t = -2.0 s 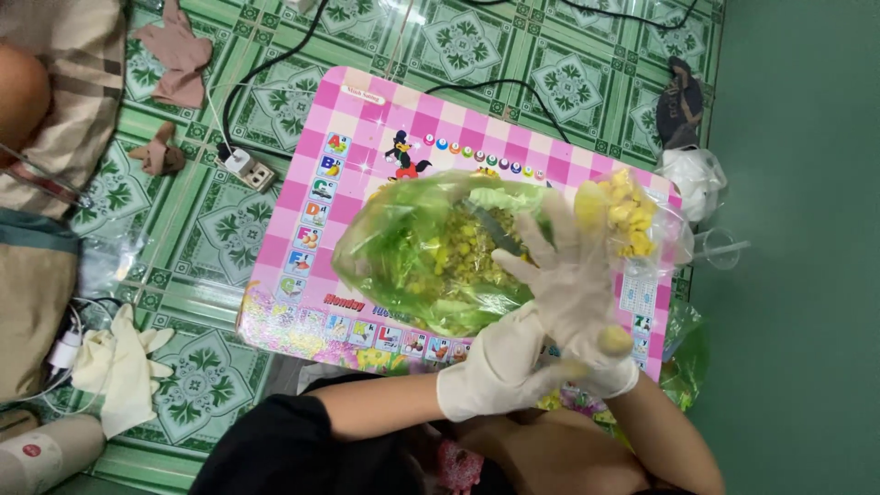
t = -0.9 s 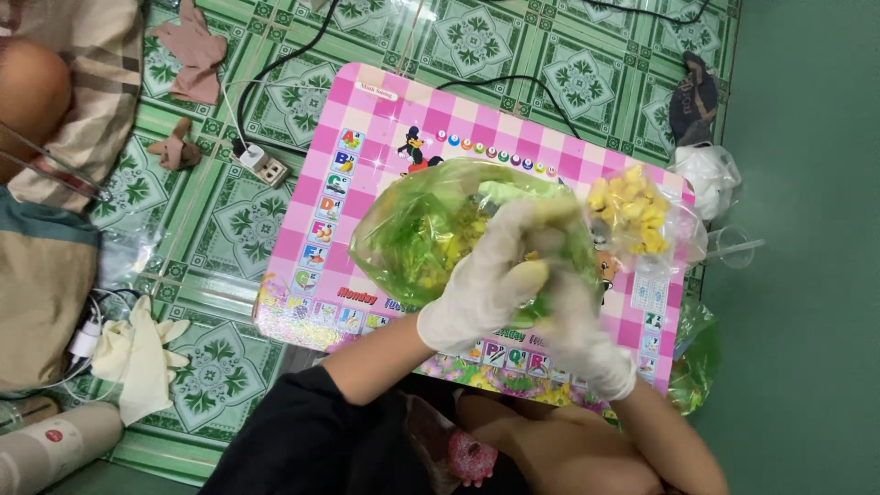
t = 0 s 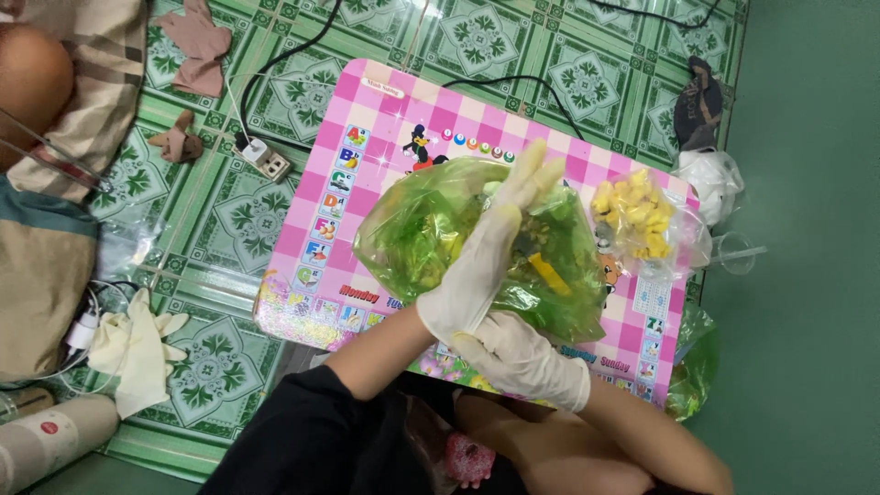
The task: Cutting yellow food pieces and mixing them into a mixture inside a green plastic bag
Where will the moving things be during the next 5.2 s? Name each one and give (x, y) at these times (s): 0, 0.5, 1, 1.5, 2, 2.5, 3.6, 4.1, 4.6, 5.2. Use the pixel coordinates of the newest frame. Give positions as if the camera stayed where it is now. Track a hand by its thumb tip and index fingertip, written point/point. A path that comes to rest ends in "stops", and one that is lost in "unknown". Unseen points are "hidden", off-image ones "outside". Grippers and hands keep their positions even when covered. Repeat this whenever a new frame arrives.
yellow-handled knife: (533, 258) (533, 258) (533, 258) (533, 258) (533, 258) (533, 258) (501, 251) (497, 246) (524, 272) (530, 279)
left hand: (545, 209)/(551, 142) (350, 39)/(364, 47) (458, 76)/(459, 60) (479, 282)/(467, 276) (464, 242)/(470, 199) (454, 231)/(471, 212) (441, 233)/(457, 212) (430, 221)/(439, 204) (455, 256)/(443, 240) (460, 280)/(448, 260)
right hand: (457, 347)/(453, 331) (505, 314)/(499, 313) (500, 310)/(502, 312) (517, 291)/(517, 270) (545, 261)/(539, 224) (516, 283)/(508, 253) (522, 263)/(510, 238) (526, 263)/(516, 235) (532, 305)/(536, 268) (544, 314)/(540, 279)

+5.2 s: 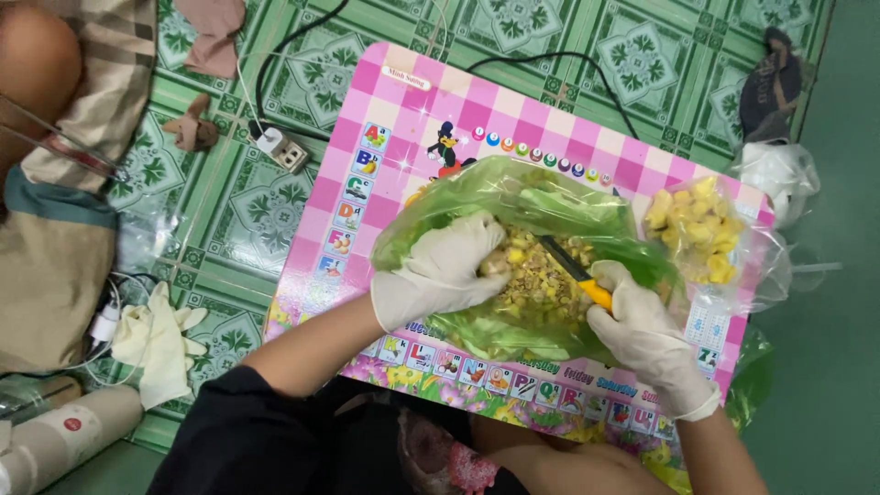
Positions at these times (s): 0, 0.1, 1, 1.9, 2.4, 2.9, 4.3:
green plastic bag: (525, 257) (528, 258) (517, 251) (518, 255) (534, 248) (516, 249) (508, 248)
yellow-handled knife: (579, 276) (581, 273) (579, 261) (576, 281) (600, 219) (567, 278) (554, 272)
partly peeled ginger piece: (491, 265) (498, 250) (492, 246) (494, 239) (493, 242) (492, 243) (466, 205)
left hand: (501, 273)/(490, 250) (506, 264)/(494, 245) (502, 226)/(510, 219) (512, 269)/(512, 224) (498, 274)/(516, 206) (499, 277)/(514, 210) (488, 225)/(474, 150)
right hand: (591, 313)/(588, 275) (588, 308)/(586, 267) (579, 298)/(577, 262) (588, 308)/(581, 303) (596, 250)/(592, 236) (583, 294)/(571, 315) (563, 283)/(541, 284)

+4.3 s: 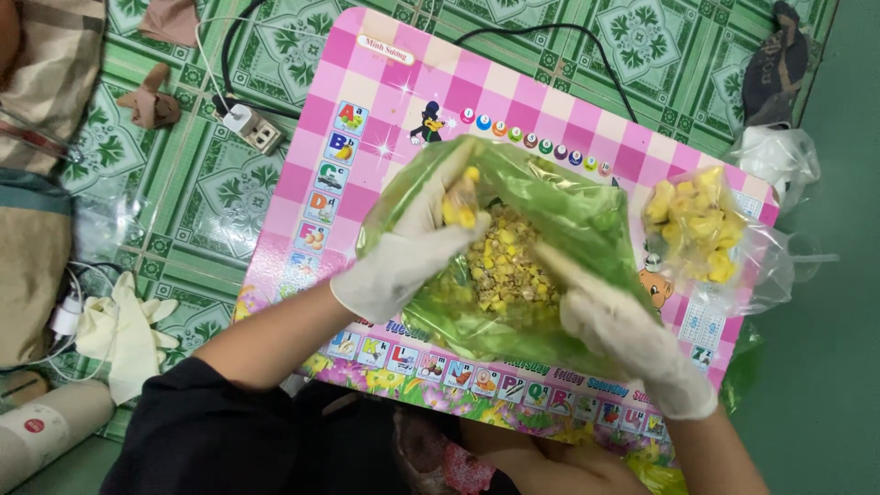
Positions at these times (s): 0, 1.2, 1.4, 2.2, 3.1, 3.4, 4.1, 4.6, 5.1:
yellow-handled knife: (553, 272) hidden hidden (535, 257) (522, 308) (517, 307) (544, 309) (579, 295) (539, 312)
partly peeled ginger piece: (462, 201) (495, 262) (507, 281) (496, 235) (523, 268) (524, 272) (506, 280) (538, 288) (516, 295)
left hand: (485, 222)/(472, 139) (490, 288)/(519, 243) (493, 301)/(527, 262) (501, 227)/(521, 213) (504, 244)/(522, 242) (507, 251)/(519, 245) (501, 257)/(535, 267) (518, 290)/(524, 279) (506, 266)/(515, 268)
right hand: (562, 283)/(538, 283) (564, 312)/(543, 244) (559, 323)/(539, 251) (546, 278)/(524, 219) (531, 321)/(553, 271) (527, 329)/(545, 281) (539, 314)/(545, 258) (555, 314)/(538, 308) (525, 329)/(513, 333)

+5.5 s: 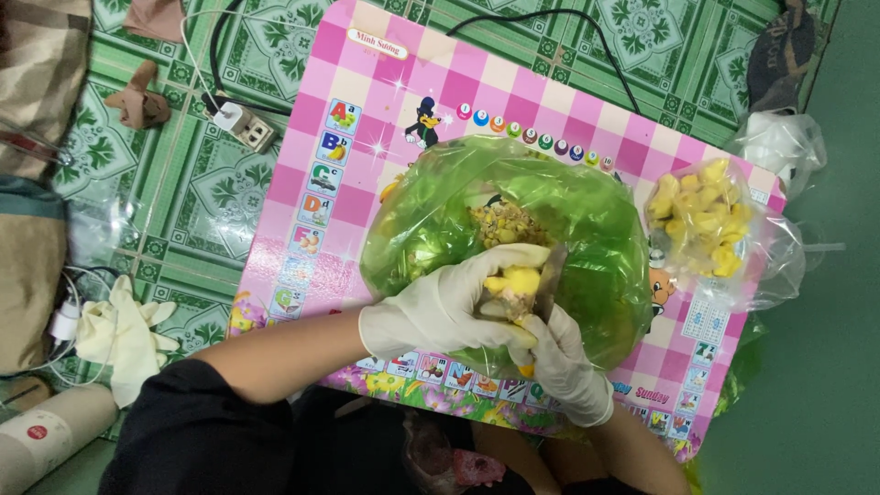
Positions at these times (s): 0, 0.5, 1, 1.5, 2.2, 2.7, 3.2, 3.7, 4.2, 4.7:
yellow-handled knife: (543, 302) (547, 307) (537, 323) (510, 335) (542, 325) (510, 326) (503, 324) (499, 303) (528, 304) (514, 266)
partly peeled ginger piece: (513, 292) (510, 286) (507, 305) (505, 287) (512, 281) (511, 292) (508, 306) (503, 305) (505, 295) (471, 250)
left hand: (510, 354)/(528, 263) (501, 357)/(536, 263) (491, 358)/(547, 288) (503, 325)/(539, 263) (501, 260)/(523, 241) (513, 259)/(538, 269) (503, 314)/(529, 321) (492, 310)/(514, 296) (495, 290)/(508, 268) (467, 210)/(469, 254)
right hand: (529, 317)/(509, 328) (551, 326)/(570, 254) (532, 350)/(540, 284) (518, 350)/(510, 308) (551, 334)/(542, 283) (514, 344)/(526, 289) (511, 340)/(522, 285) (512, 320)/(521, 274) (531, 322)/(523, 295) (521, 307)/(521, 261)

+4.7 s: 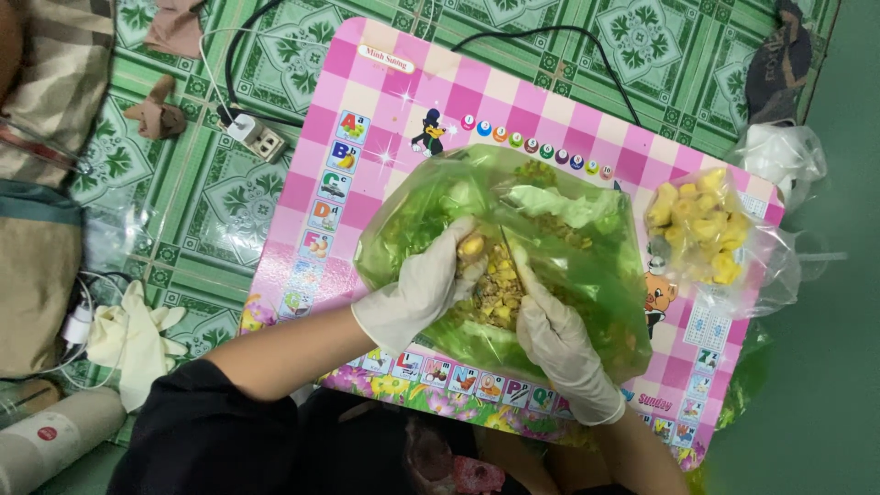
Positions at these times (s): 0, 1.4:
yellow-handled knife: (514, 268) (509, 307)
partly peeled ginger piece: (472, 253) (505, 304)
left hand: (467, 214)/(469, 257) (507, 273)/(505, 319)

